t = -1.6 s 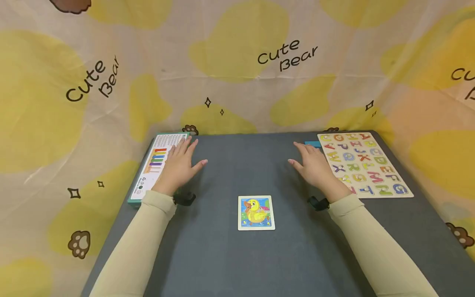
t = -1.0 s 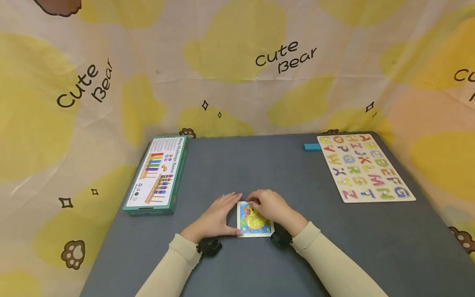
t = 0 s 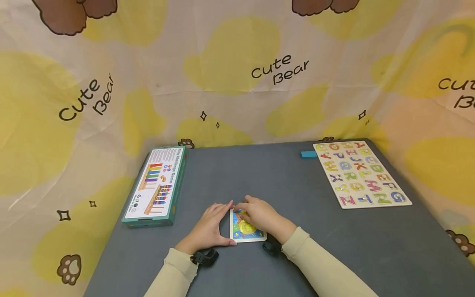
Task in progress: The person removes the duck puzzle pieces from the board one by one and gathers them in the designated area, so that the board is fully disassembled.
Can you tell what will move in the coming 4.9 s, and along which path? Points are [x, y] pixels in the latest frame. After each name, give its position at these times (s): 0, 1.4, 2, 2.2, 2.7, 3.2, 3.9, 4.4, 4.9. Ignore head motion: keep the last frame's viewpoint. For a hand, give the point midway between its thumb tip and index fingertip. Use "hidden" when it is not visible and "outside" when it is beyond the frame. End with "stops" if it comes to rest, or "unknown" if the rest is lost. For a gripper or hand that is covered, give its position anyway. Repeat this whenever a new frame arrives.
blue puzzle piece with orange beak: [237, 215] [235, 211] [257, 194] [269, 193] stops
right hand: [233, 215] [227, 214] [250, 194] [264, 192] [263, 193] [232, 218] [233, 220] [233, 216] [234, 214]

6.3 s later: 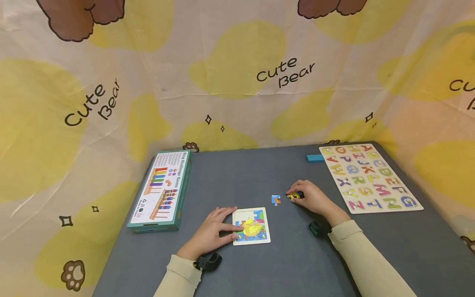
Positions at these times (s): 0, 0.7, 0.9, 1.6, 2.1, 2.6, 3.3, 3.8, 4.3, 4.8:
blue and green corner puzzle piece: [259, 215] [259, 215] [259, 216] [258, 216] [258, 216] [260, 214] [309, 190] [310, 191] stops
right hand: [286, 198] [264, 206] [253, 223] [251, 221] [251, 219] [251, 219] [305, 193] [306, 196] [262, 204] [235, 228]

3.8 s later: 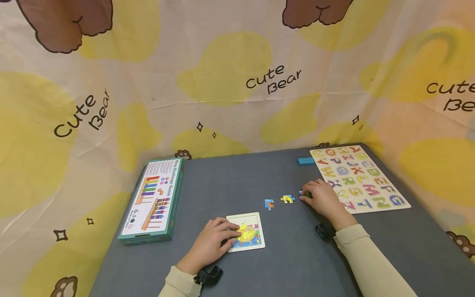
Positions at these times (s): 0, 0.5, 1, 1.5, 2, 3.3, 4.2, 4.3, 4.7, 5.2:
blue, orange and yellow edge puzzle piece: [235, 230] [235, 230] [234, 233] [234, 232] [238, 228] [277, 215] [269, 223] stops
right hand: [299, 198] [256, 208] [229, 233] [230, 234] [230, 234] [274, 214] [267, 225] [267, 226] [256, 225] [238, 235]

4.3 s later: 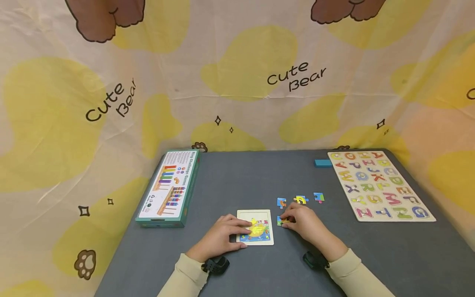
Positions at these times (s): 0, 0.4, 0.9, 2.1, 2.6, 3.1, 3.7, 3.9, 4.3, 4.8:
yellow duck body puzzle piece: [255, 227] [255, 227] [252, 227] [254, 225] [254, 224] [286, 201] [304, 216] stops
right hand: [279, 224] [267, 222] [249, 230] [247, 228] [247, 227] [284, 204] [302, 218] [301, 219] [274, 219] [259, 224]

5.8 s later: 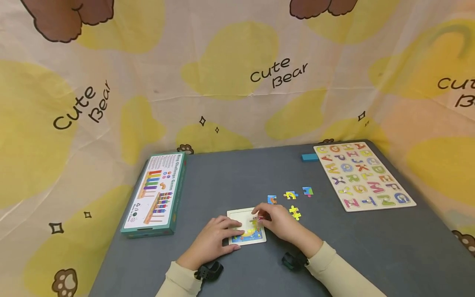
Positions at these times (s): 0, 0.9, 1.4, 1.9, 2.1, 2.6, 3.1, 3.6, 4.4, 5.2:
pink and yellow duck tail puzzle piece: [257, 221] [310, 210] stops
left hand: [240, 241] [234, 240] [234, 232] [224, 222] [224, 223] [225, 224] [227, 228] stops
right hand: [253, 219] [308, 210] [294, 205] [232, 232] [229, 236] [227, 234] [229, 234] [228, 233] [229, 234] [235, 228]

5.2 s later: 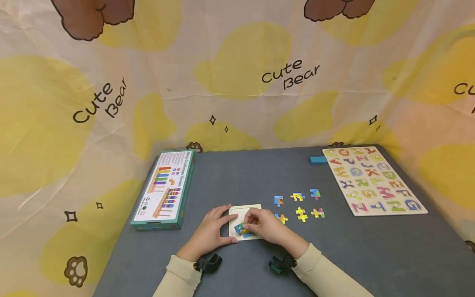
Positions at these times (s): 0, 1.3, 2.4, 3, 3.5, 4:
blue water corner puzzle piece: [240, 229] [285, 241] hidden hidden hidden [281, 239]
yellow and blue edge puzzle piece: [248, 231] [248, 231] [247, 229] [248, 230] [248, 228] [276, 211]
left hand: [235, 228] [241, 237] [235, 224] stops
right hand: [241, 227] [280, 244] [242, 228] [244, 232] [245, 229] [273, 213]

